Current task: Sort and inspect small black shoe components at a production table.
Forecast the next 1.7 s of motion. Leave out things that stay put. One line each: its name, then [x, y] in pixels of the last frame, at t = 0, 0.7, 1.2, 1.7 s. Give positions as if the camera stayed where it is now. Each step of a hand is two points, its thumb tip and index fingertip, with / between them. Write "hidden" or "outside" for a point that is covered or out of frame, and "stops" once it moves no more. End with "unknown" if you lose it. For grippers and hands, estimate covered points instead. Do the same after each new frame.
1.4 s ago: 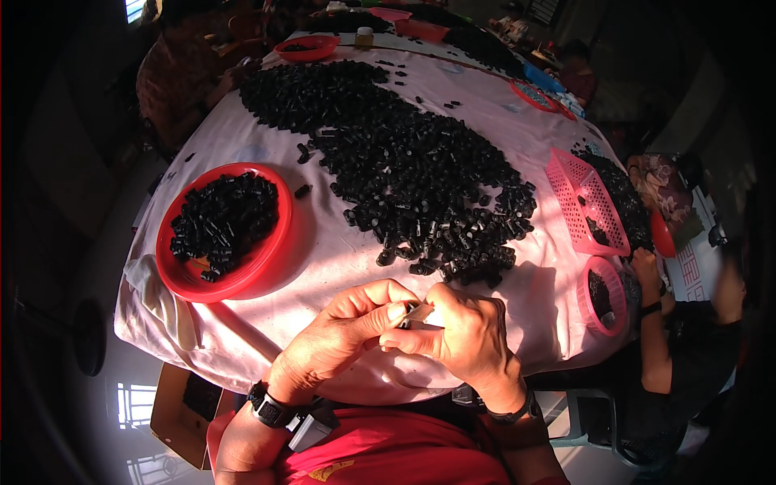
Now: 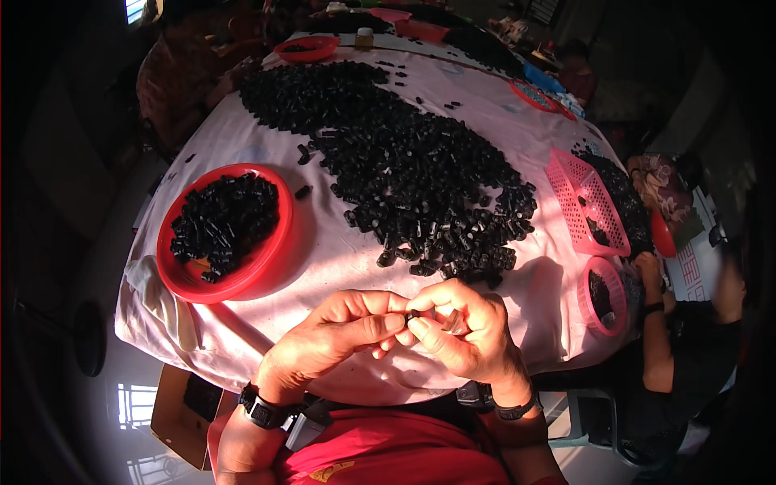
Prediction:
small black shoe component: [386, 258] [386, 258] [389, 268] [392, 278]
small metal trimming blade: [452, 321] [485, 290] [476, 293] [453, 302]
left hand: [399, 317]/[418, 317] [203, 204]/[229, 193] [382, 262]/[374, 254] [380, 275]/[390, 272]
right hand: [415, 324]/[416, 312] [447, 284]/[451, 274] [441, 288]/[445, 281] [417, 301]/[422, 277]

